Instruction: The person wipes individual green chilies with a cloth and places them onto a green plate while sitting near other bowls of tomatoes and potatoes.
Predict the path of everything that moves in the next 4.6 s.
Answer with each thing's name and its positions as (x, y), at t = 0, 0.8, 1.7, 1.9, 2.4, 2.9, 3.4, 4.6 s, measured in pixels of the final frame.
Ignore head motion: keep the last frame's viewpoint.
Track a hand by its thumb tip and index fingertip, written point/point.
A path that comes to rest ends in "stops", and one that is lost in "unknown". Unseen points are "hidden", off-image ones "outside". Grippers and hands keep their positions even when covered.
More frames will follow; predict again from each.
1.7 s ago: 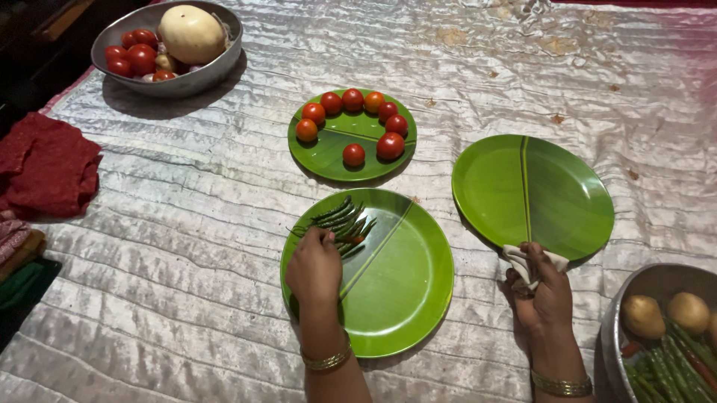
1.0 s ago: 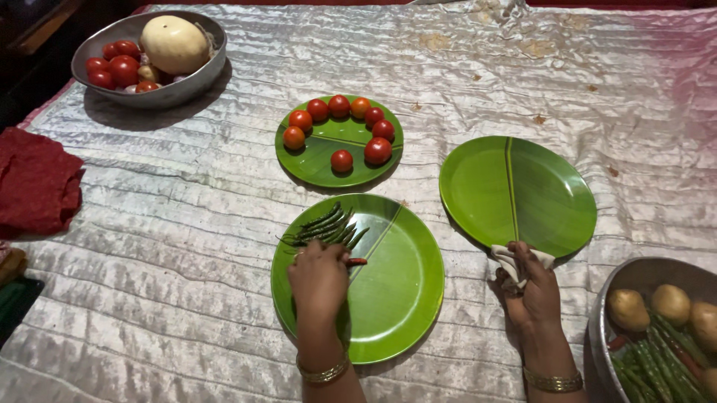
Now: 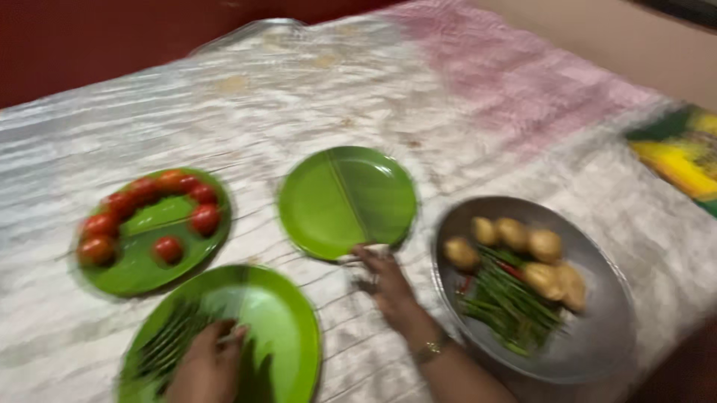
white cloth: (365, 260) (363, 266) (373, 268) (377, 268) (384, 261) (374, 269) (369, 270) (383, 277)
long red chili: (510, 270) (510, 270) hidden hidden (304, 270) (361, 275) (362, 258) (375, 264)
left hand: (238, 330)/(226, 326) (520, 331)/(532, 318) (533, 279)/(529, 281) (555, 276)/(561, 267) (317, 279)/(308, 282) (361, 284)/(358, 268) (335, 293)/(342, 264) (352, 290)/(350, 279)
right hand: (362, 253)/(363, 246) (367, 250)/(359, 252) (378, 254)/(366, 253) (382, 253)/(370, 252) (393, 245)/(382, 240) (372, 258)/(360, 256) (370, 263)/(360, 248) (362, 275)/(359, 265)

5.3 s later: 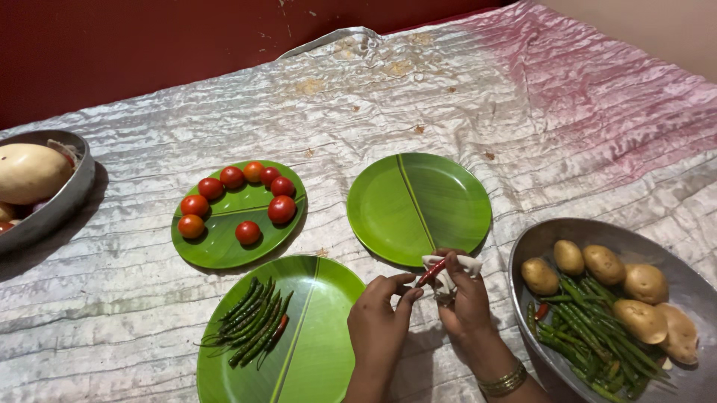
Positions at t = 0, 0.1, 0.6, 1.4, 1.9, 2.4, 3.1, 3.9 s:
white cloth: (449, 273) (450, 272) (455, 263) (433, 278) (454, 269) (432, 279) (450, 273) (458, 272)
long red chili: (432, 271) (433, 272) (419, 258) (435, 257) (422, 265) (425, 257) (428, 267) (437, 268)
left hand: (419, 291)/(413, 280) (420, 291)/(414, 282) (394, 277)/(393, 278) (409, 286)/(406, 286) (398, 282)/(399, 282) (403, 278)/(400, 276) (410, 283)/(405, 284) (416, 282)/(414, 287)
right hand: (457, 256)/(444, 253) (457, 255)/(448, 253) (469, 246)/(455, 238) (435, 263)/(420, 263) (470, 243)/(457, 243) (413, 279)/(409, 267) (452, 254)/(445, 253) (465, 254)/(461, 253)

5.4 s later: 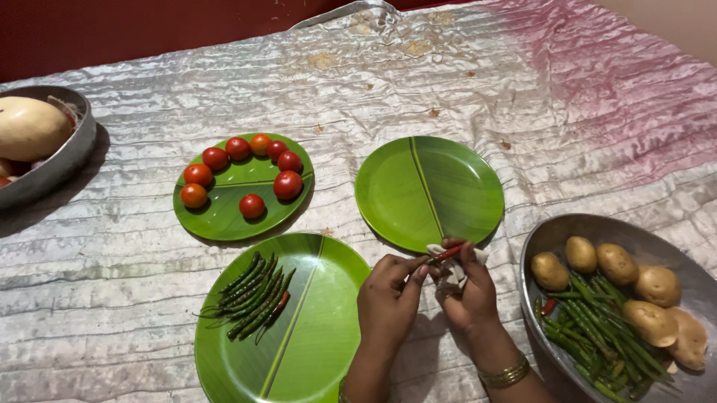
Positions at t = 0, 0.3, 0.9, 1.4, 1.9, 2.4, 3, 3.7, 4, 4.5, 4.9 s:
white cloth: (450, 264) (450, 263) (450, 264) (444, 262) (457, 265) (443, 271) (461, 264) (467, 264) (466, 254) (448, 261) (462, 257)
long red chili: (447, 253) (440, 241) (448, 251) (432, 240) (439, 251) (451, 252) (444, 250) (443, 254) (451, 261) (437, 250) (449, 254)
left hand: (425, 268)/(424, 258) (412, 258)/(409, 263) (423, 261)/(420, 266) (409, 255)/(407, 261) (419, 262)/(415, 266) (424, 264)/(421, 264) (418, 260)/(416, 264) (422, 258)/(418, 261) (444, 278)/(438, 270) (427, 273)/(419, 264) (433, 272)/(431, 268)
right hand: (473, 244)/(451, 244) (472, 237)/(453, 233) (461, 248)/(444, 245) (447, 253)/(436, 246) (462, 243)/(451, 243) (434, 263)/(426, 255) (464, 243)/(460, 242) (464, 245)/(467, 245) (461, 241)/(466, 239) (426, 256)/(422, 247) (469, 239)/(454, 239)

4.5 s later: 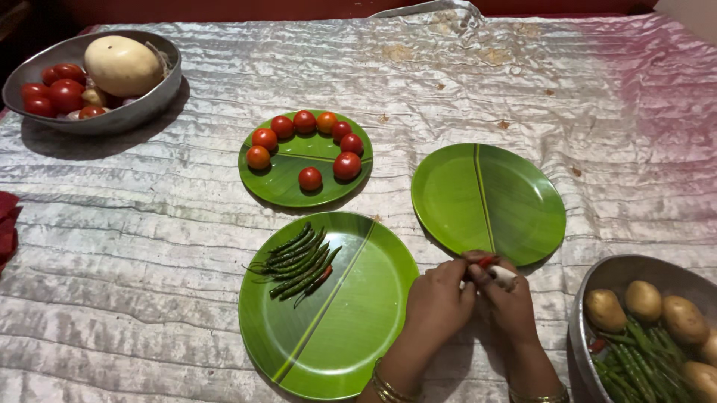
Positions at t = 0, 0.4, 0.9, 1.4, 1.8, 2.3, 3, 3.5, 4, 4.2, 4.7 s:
white cloth: (496, 275) (510, 274) (487, 271) (492, 283) (504, 284) (490, 284) (507, 277) (497, 282) (496, 280) (495, 281) (481, 279)
long red chili: (485, 262) (498, 268) (498, 259) (501, 269) (496, 268) (500, 260) (364, 247) (295, 242) (296, 236) (303, 252) (303, 252)
left hand: (472, 282)/(465, 272) (480, 282)/(478, 278) (471, 276)/(465, 275) (473, 281)/(466, 282) (472, 275)/(468, 276) (467, 274)/(465, 268) (344, 264)/(345, 253) (278, 262)/(274, 261) (279, 255)/(274, 249) (279, 252)/(274, 246) (270, 245)/(257, 229)
right hand: (475, 265)/(471, 255) (522, 258)/(505, 255) (484, 271)/(472, 249) (508, 263)/(488, 260) (525, 262)/(508, 259) (475, 269)/(469, 262) (523, 253)/(509, 253) (507, 255)/(494, 260) (506, 257)/(494, 260) (505, 256)/(492, 260) (496, 254)/(480, 260)

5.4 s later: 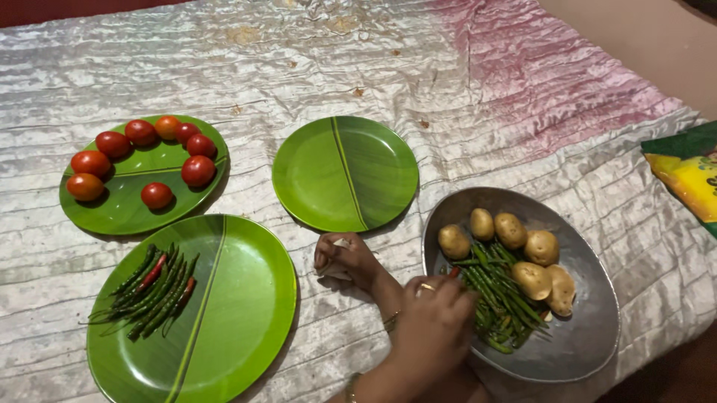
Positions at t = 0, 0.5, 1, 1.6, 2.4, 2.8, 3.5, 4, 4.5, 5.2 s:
white cloth: (333, 261) (337, 267) (334, 264) (357, 242) (381, 222) (375, 228) (385, 231) (388, 233) (383, 230) (365, 240)
olive green chili: hidden hidden hidden hidden hidden (368, 212) (377, 210) (382, 206) (391, 208) (372, 216)
left hand: (467, 320)/(472, 296) (450, 305)/(445, 284) (449, 296)/(447, 279) (477, 272)/(468, 259) (366, 226)/(362, 218) (350, 212)/(351, 210) (355, 213)/(351, 209) (359, 217)/(356, 214) (372, 229)/(364, 227) (350, 255)/(342, 255)
right hand: (319, 244)/(322, 261) (322, 252)/(323, 265) (321, 250)/(323, 263) (341, 243)/(346, 228) (376, 216)/(370, 201) (375, 219)/(372, 203) (389, 212)/(381, 206) (397, 205)/(383, 202) (385, 211)/(375, 205) (370, 217)/(354, 217)

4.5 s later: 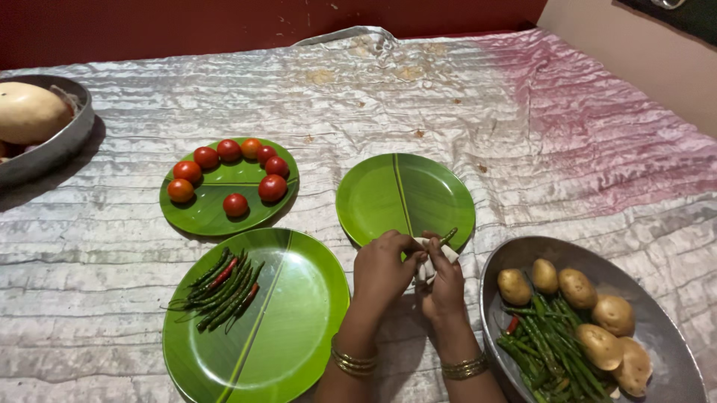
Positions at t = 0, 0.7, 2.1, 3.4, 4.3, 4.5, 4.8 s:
white cloth: (432, 260) (415, 266) (406, 274) (425, 269) (432, 268) (401, 269) (404, 272)
olive green chili: (444, 238) (426, 243) (401, 265) (392, 250) (397, 255) (386, 254) (388, 260)
left hand: (425, 255)/(417, 253) (403, 276)/(395, 275) (378, 276)/(377, 265) (372, 269)/(368, 261) (375, 271)/(373, 263) stops
right hand: (437, 241)/(427, 235) (423, 244)/(407, 243) (391, 268)/(386, 260) (428, 240)/(420, 243) (450, 238)/(433, 241) (398, 261)/(393, 239) (398, 254)/(396, 243)

